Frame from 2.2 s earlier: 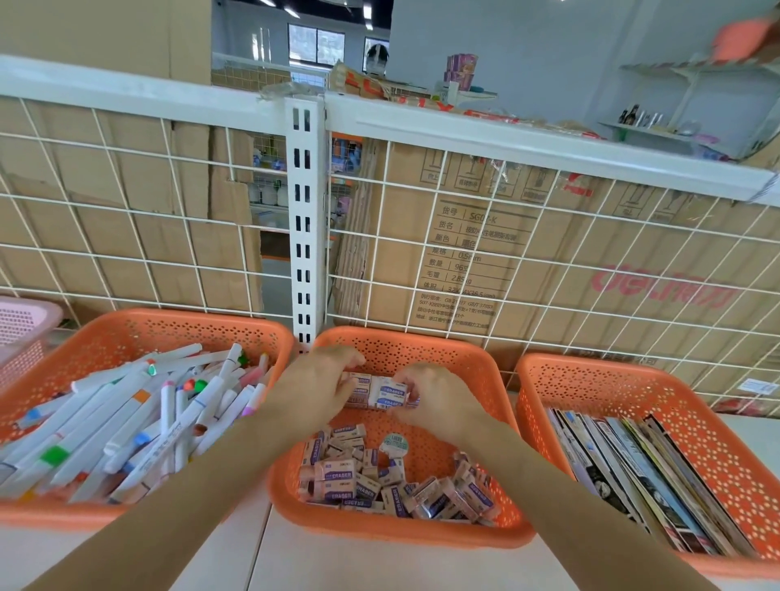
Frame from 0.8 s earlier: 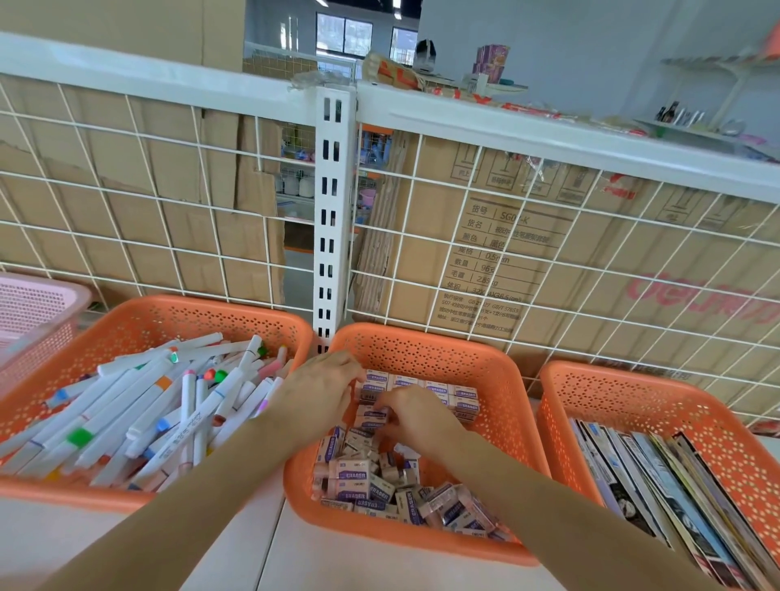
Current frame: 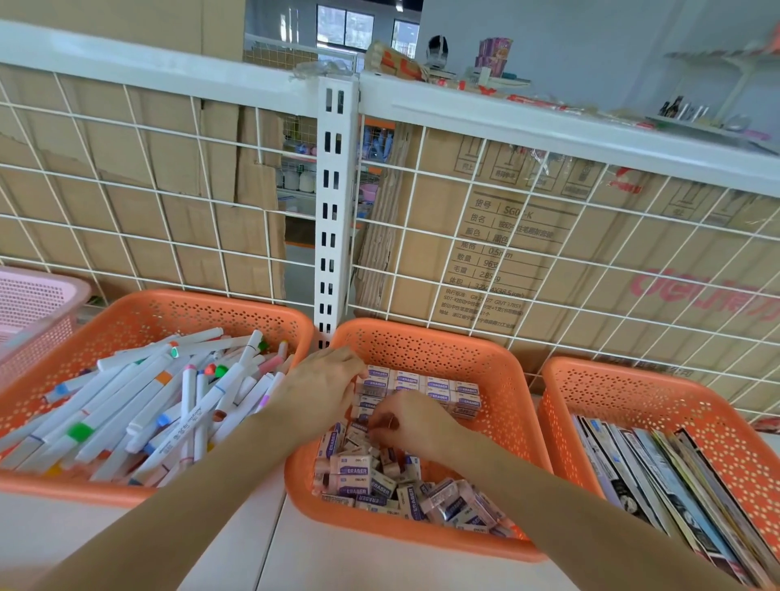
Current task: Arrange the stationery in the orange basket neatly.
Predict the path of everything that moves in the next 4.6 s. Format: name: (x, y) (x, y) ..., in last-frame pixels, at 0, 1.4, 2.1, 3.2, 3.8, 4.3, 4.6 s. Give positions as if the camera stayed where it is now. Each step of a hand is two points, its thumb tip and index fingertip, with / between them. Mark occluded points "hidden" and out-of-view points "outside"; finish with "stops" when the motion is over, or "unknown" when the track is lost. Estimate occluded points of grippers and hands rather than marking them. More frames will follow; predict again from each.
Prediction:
white and blue eraser: hidden (414, 419) (423, 418) (425, 375) (410, 417) (401, 410) (393, 408)
white and blue eraser: hidden hidden (405, 422) (421, 388) (408, 428) (398, 421) (392, 418)
left hand: (354, 371)/(374, 362) (352, 411)/(358, 413) (402, 403)/(403, 396) (423, 400)/(434, 372) (379, 380)/(393, 350) (380, 378)/(393, 355) (379, 378)/(393, 360)
right hand: (366, 427)/(366, 425) (422, 415)/(409, 403) (428, 416)/(412, 400) (423, 388)/(422, 367) (412, 429)/(424, 413) (405, 418)/(408, 397) (401, 412)/(405, 404)

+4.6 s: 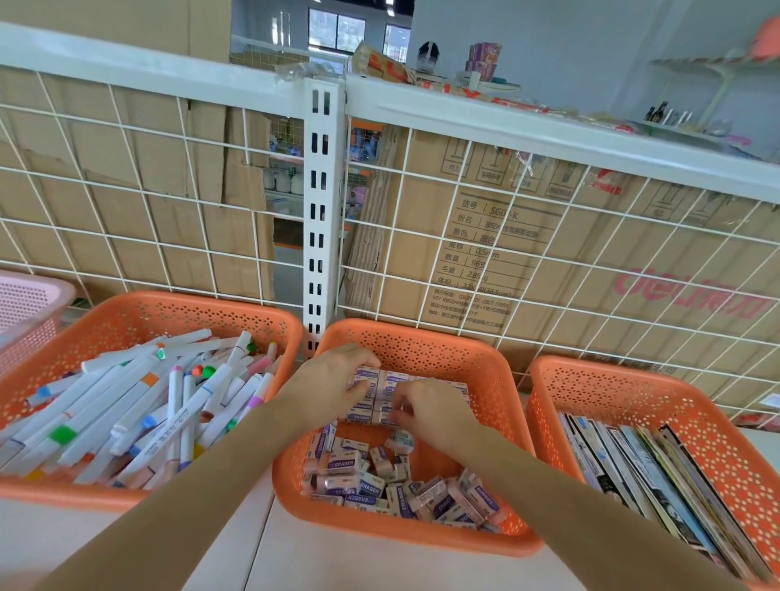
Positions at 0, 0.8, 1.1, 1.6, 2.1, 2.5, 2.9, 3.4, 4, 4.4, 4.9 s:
white and blue eraser: hidden (422, 442) (424, 443) (431, 442) (425, 427) (438, 405) (427, 445) (428, 433) hidden hidden hidden
white and blue eraser: hidden hidden hidden (407, 408) (419, 404) (434, 391) (429, 433) (430, 424) hidden hidden hidden
white and blue eraser: hidden hidden hidden hidden hidden hidden hidden hidden hidden (457, 461) (423, 442)
left hand: (368, 378)/(382, 360) (393, 479)/(386, 442) (396, 467)/(400, 428) (409, 441)/(425, 400) (425, 416)/(418, 399) (435, 410)/(441, 379) (423, 448)/(436, 413) (426, 428)/(437, 402) (484, 454)/(476, 457) (471, 443)/(472, 446) (425, 425)/(439, 423)
right hand: (390, 411)/(394, 404) (417, 425)/(402, 421) (424, 442)/(412, 424) (420, 434)/(422, 414) (427, 405)/(424, 394) (441, 389)/(438, 385) (478, 384)/(474, 372) (474, 388)/(471, 374) (477, 386)/(473, 374) (479, 386)/(472, 375) (475, 469)/(454, 463)

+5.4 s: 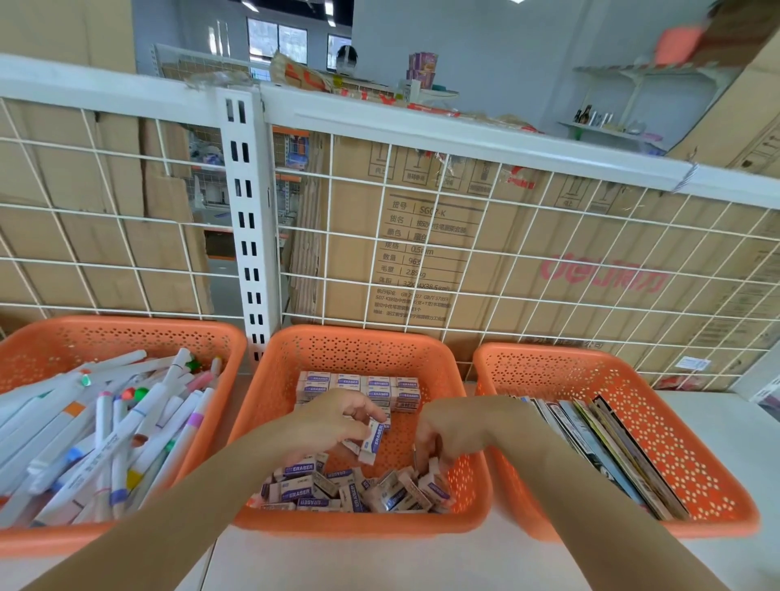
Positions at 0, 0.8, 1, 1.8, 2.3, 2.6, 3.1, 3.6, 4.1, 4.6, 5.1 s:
white and blue eraser: (373, 439) (389, 406) (389, 400) (403, 379) (411, 419) (412, 422) (414, 420) hidden hidden hidden hidden
white and blue eraser: hidden (406, 409) (402, 411) (410, 393) (409, 430) (410, 431) hidden hidden hidden hidden hidden
white and blue eraser: hidden hidden hidden hidden (422, 456) (422, 456) (422, 456) (423, 447) (423, 446) (386, 385) (370, 377)
white and blue eraser: hidden hidden hidden hidden hidden hidden hidden hidden hidden (398, 406) (365, 389)
left hand: (369, 429)/(388, 418) (387, 399)/(388, 385) (386, 394)/(389, 381) (413, 398)/(413, 365) (406, 437)/(423, 403) (405, 433)/(420, 407) (425, 428)/(430, 417) (429, 451)/(427, 438) (429, 467)/(435, 446) (405, 394)/(404, 384) (362, 397)/(363, 368)
right hand: (437, 462)/(414, 462) (408, 397)/(396, 392) (404, 403)/(394, 398) (409, 380)/(407, 385) (446, 368)/(440, 362) (444, 374)/(437, 366) (443, 381)/(438, 370) (440, 384)/(438, 369) (440, 384)/(436, 370) (396, 385)/(395, 384) (381, 375)/(376, 381)

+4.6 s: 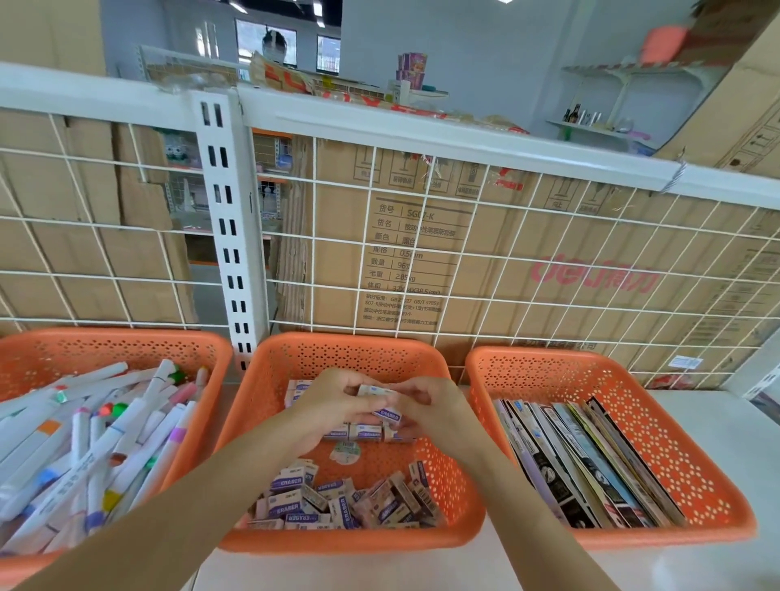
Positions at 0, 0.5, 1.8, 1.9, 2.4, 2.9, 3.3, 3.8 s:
white and blue eraser: (375, 394) (359, 386) (304, 422) (304, 421) (298, 422) hidden hidden hidden
white and blue eraser: (388, 414) (353, 398) (303, 433) (303, 432) hidden hidden hidden hidden
white and blue eraser: hidden hidden hidden hidden hidden (290, 466) (335, 446) (325, 456)
left hand: (395, 402)/(394, 392) (350, 406)/(351, 377) (274, 391)/(292, 348) (274, 390)/(293, 353) (269, 393)/(293, 360) (269, 390)/(296, 367) (293, 470)/(305, 442) (323, 424)/(326, 417)
right hand: (386, 393)/(385, 392) (370, 383)/(365, 390) (309, 437)/(309, 414) (312, 428)/(308, 411) (294, 423)/(295, 400) (289, 468)/(283, 452) (326, 448)/(328, 439) (328, 446)/(321, 426)

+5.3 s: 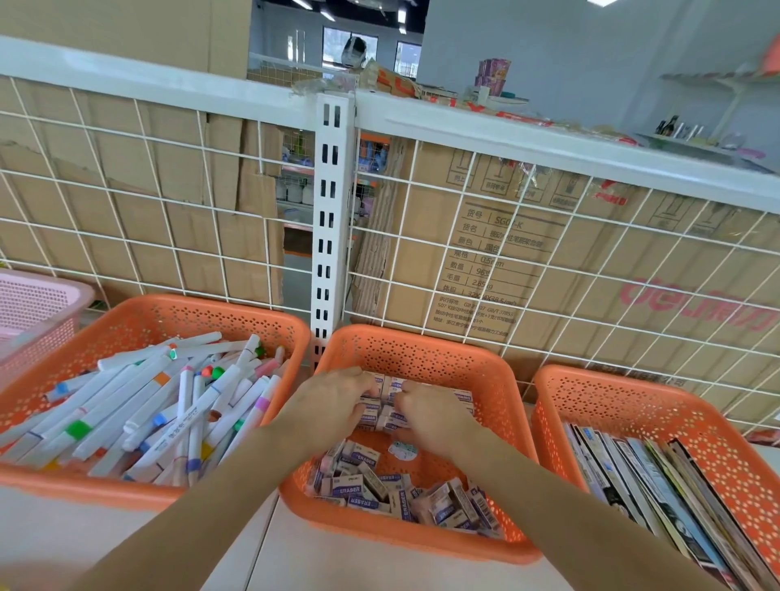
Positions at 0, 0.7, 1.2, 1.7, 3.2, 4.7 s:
white and blue eraser: hidden hidden (376, 433) (400, 405) (435, 424) hidden
white and blue eraser: hidden hidden hidden (406, 428) (433, 435) (432, 434)
left hand: (366, 392)/(382, 383) (353, 435)/(361, 428) (364, 424)/(377, 413) (390, 401)/(398, 397) (421, 427)/(428, 405) (427, 425)/(435, 416)
right hand: (393, 422)/(398, 399) (381, 470)/(388, 466) (391, 470)/(389, 472) (412, 427)/(409, 420) (480, 391)/(477, 378) (480, 396)/(474, 388)

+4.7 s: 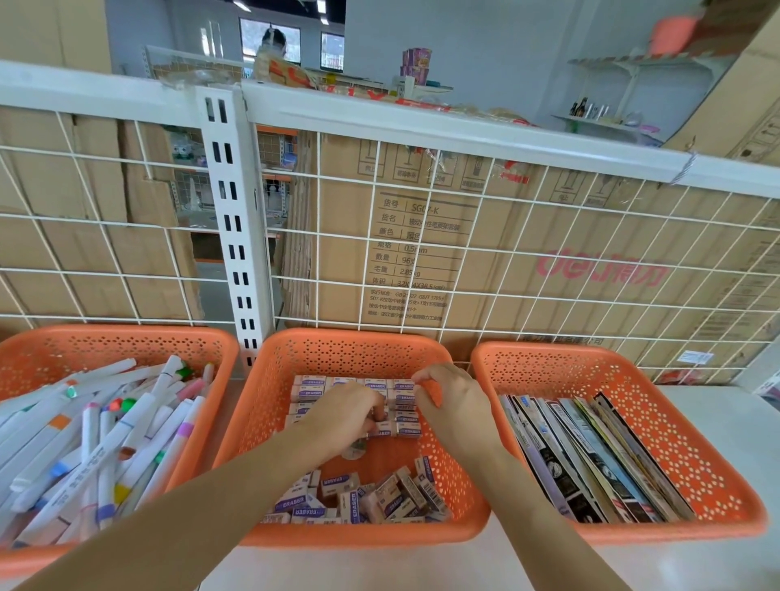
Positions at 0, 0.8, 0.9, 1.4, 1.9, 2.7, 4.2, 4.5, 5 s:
white and blue eraser: hidden hidden hidden hidden (372, 447) (385, 404) (416, 417) (414, 418) (407, 415)
white and blue eraser: hidden hidden hidden hidden (411, 436) (389, 421) (413, 428) (412, 430) (405, 427)
left hand: (373, 419)/(381, 409) (371, 418)/(376, 402) (374, 417)/(377, 400) (389, 501)/(371, 487) (376, 465)/(374, 438) (387, 424)/(384, 401) (409, 418)/(418, 395) (411, 426)/(427, 394) (392, 426)/(419, 388)
right hand: (418, 383)/(412, 376) (412, 386)/(405, 379) (399, 420)/(388, 420) (397, 467)/(384, 448) (406, 417)/(387, 409) (391, 397)/(380, 391) (439, 380)/(438, 359) (434, 380)/(433, 361) (433, 384)/(431, 362)

